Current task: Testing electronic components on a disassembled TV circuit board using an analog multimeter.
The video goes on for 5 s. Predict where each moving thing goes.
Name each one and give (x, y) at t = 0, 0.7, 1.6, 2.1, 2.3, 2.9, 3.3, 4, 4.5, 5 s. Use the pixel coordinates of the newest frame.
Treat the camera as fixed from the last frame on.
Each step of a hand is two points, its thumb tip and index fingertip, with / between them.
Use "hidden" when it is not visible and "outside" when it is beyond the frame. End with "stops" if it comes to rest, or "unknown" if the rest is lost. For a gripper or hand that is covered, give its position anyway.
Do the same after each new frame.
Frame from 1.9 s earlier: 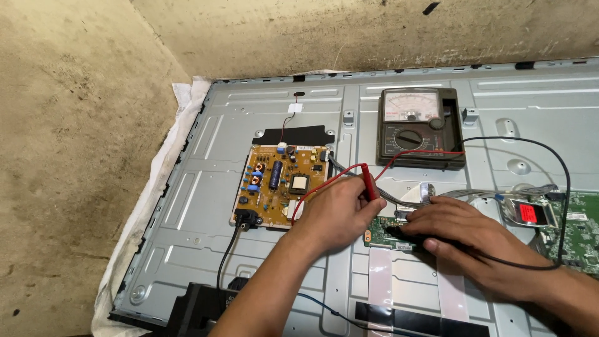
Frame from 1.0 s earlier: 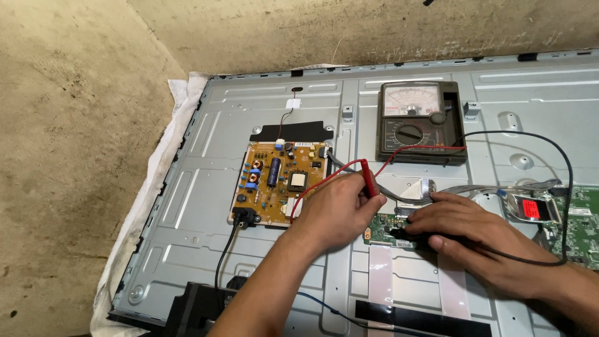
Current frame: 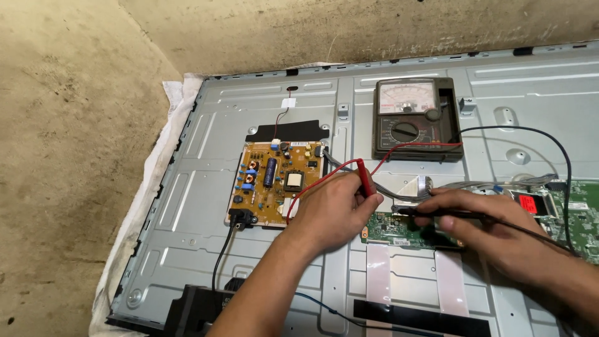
red multimeter probe: (365, 179) (361, 179) (355, 179) (353, 179) (357, 179) (359, 180) (363, 176) (357, 181) (487, 205) (565, 229)
black multimeter probe: (438, 213) (465, 200) outside outside outside outside outside outside outside outside
left hand: (380, 198)/(365, 204) (378, 198)/(368, 201) (376, 199)/(367, 199) (375, 199)/(367, 198) (377, 201)/(370, 200) (379, 202)/(369, 202) (381, 201)/(370, 201) (376, 202)/(363, 200) (529, 228)/(521, 212) (592, 234)/(597, 224)
right hand: (442, 222)/(424, 212) (448, 201)/(432, 196) outside (586, 192)/(591, 201) (578, 191)/(579, 200) (577, 189)/(575, 198) (580, 183)/(577, 197) (590, 186)/(586, 200) (568, 185)/(572, 191) (567, 181)/(575, 192)

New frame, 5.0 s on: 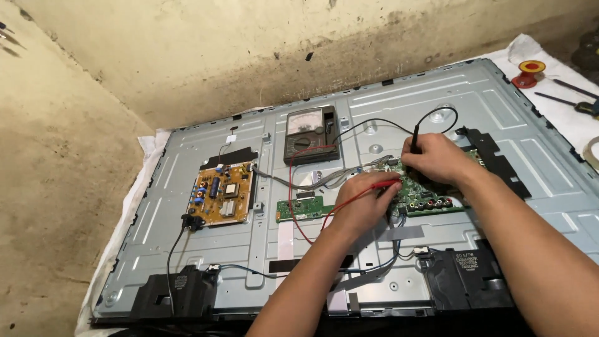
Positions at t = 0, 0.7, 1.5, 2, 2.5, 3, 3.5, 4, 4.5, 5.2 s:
red multimeter probe: (385, 184) (391, 188) (385, 181) (383, 180) (384, 180) (385, 182) (385, 182) (385, 184) (345, 160) (256, 163)
black multimeter probe: (415, 139) (414, 142) (417, 140) (417, 147) (419, 146) (421, 144) (418, 145) (419, 145) (439, 131) (411, 140)
left hand: (397, 184)/(400, 178) (402, 188)/(403, 180) (398, 182)/(401, 174) (398, 181)/(399, 174) (398, 181)/(400, 173) (399, 183)/(401, 175) (399, 183)/(401, 175) (398, 183)/(401, 175) (363, 159)/(373, 151) (271, 165)/(273, 155)
right hand: (397, 158)/(407, 165) (402, 159)/(410, 166) (396, 160)/(411, 168) (399, 164)/(410, 172) (401, 164)/(410, 171) (403, 164)/(412, 172) (401, 164)/(412, 171) (409, 163)/(410, 169) (409, 140)/(405, 138) (392, 150)/(393, 158)

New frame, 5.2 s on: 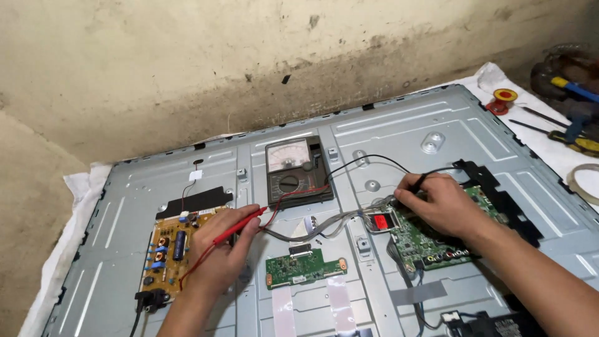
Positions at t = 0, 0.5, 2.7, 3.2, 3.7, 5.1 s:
red multimeter probe: (240, 226) (238, 232) (245, 231) (245, 228) (246, 222) (523, 260)
black multimeter probe: (417, 184) (414, 190) hidden hidden hidden (538, 268)
left hand: (260, 227)/(261, 213) (257, 229)/(256, 215) (247, 229)/(252, 218) (252, 235)/(255, 231) (249, 232)/(242, 255) (288, 289)/(273, 281)

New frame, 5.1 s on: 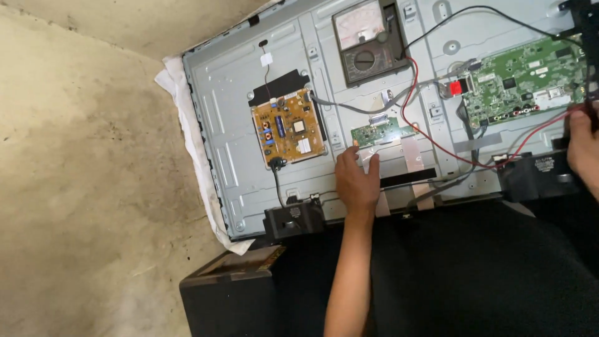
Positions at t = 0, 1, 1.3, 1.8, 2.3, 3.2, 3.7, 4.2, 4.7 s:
red multimeter probe: (580, 108) (573, 114) (574, 111) (570, 112) (571, 112) (567, 113) (572, 112) (577, 108) (572, 113)
white flat ribbon cable: (412, 154) (412, 154) (412, 154) (417, 159) (414, 154) (421, 164) (429, 161) stops
left hand: (371, 158)/(356, 151) (362, 148)/(363, 151) (365, 151)/(369, 152) (405, 146)/(411, 139) (395, 139)/(393, 136) (408, 137)/(410, 142) (407, 137)/(410, 150) (421, 143)/(413, 142) (409, 137)/(415, 133)

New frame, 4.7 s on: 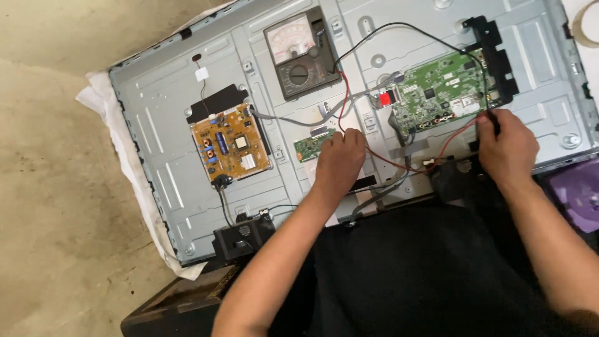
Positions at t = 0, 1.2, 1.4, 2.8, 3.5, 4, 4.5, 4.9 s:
red multimeter probe: (481, 117) (492, 124) stops
black multimeter probe: (493, 122) (513, 121) stops
white flat ribbon cable: (362, 169) (348, 164) (352, 163) (362, 172) (364, 168) (352, 170) stops
left hand: (345, 147)/(350, 144) (340, 166)/(340, 160) (347, 166)/(348, 163) (352, 175)/(352, 168) (366, 161)/(361, 165) (339, 173)/(344, 165) (340, 168)/(340, 167) (343, 168)/(340, 167)
right hand: (482, 119)/(489, 116) (360, 162)/(353, 157) (358, 165)/(356, 159) (369, 176)/(364, 154) (421, 128)/(419, 118) (385, 152)/(378, 142) (373, 154)/(362, 134) (360, 162)/(353, 157)

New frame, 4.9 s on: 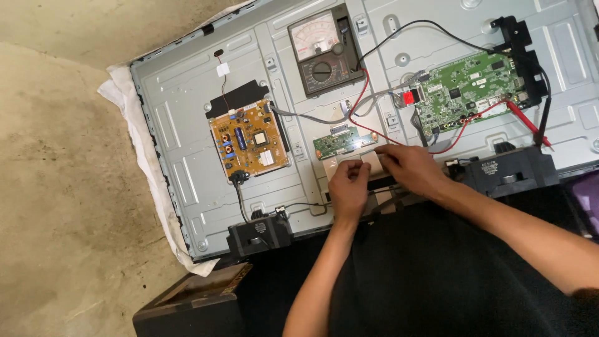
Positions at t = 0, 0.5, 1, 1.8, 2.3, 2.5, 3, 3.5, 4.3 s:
left hand: (366, 164)/(362, 163) (366, 164)/(362, 163) (367, 157)/(364, 158) (368, 156)/(363, 158) (366, 155)/(363, 158) (367, 155)/(364, 159) (365, 152)/(363, 159) (364, 150)/(361, 157) (360, 152)/(358, 157)
right hand: (383, 158)/(376, 153) (383, 161)/(370, 149) (378, 158)/(382, 164) (381, 156)/(383, 163) (381, 156)/(383, 161) (380, 155)/(383, 161) (379, 154)/(382, 159) (377, 148)/(384, 151) (382, 160)/(370, 148)

